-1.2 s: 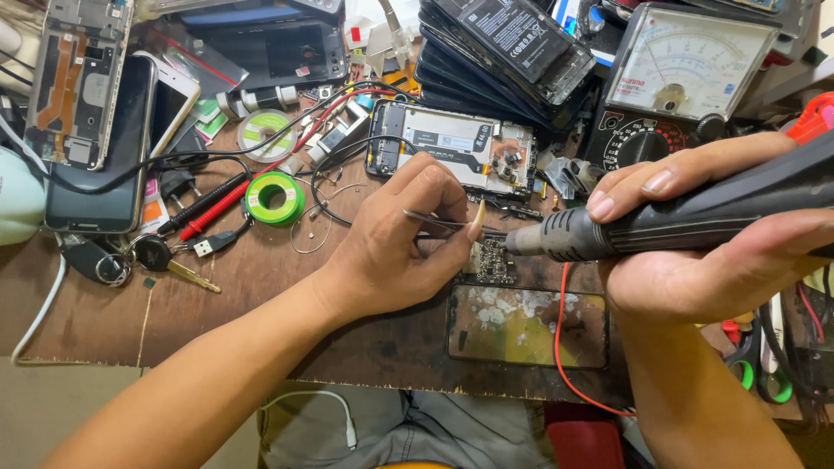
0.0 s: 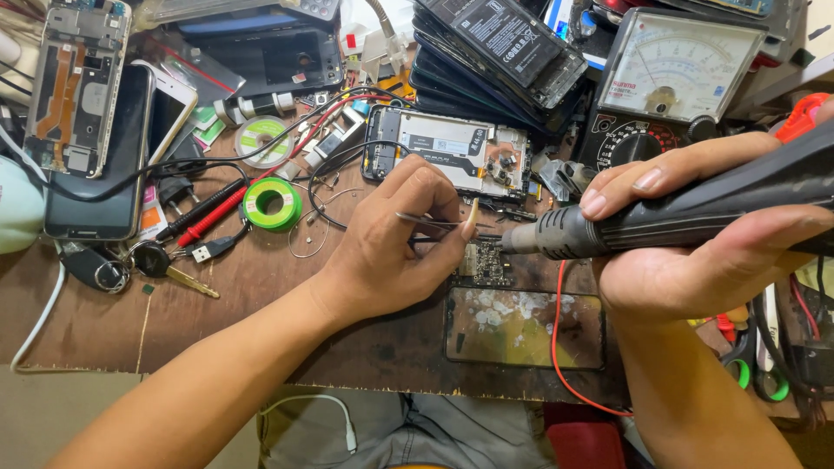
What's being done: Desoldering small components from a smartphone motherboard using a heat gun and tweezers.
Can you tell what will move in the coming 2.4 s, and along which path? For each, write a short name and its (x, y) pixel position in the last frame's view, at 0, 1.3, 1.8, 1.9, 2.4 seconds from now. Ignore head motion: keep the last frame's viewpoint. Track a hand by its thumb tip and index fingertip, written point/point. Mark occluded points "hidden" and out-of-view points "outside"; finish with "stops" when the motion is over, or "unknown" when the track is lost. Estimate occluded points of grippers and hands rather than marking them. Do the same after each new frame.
right hand: (803, 220)/(773, 103) (798, 223)/(670, 201) (798, 222)/(671, 200) (798, 221)/(671, 201) (790, 226)/(662, 196)

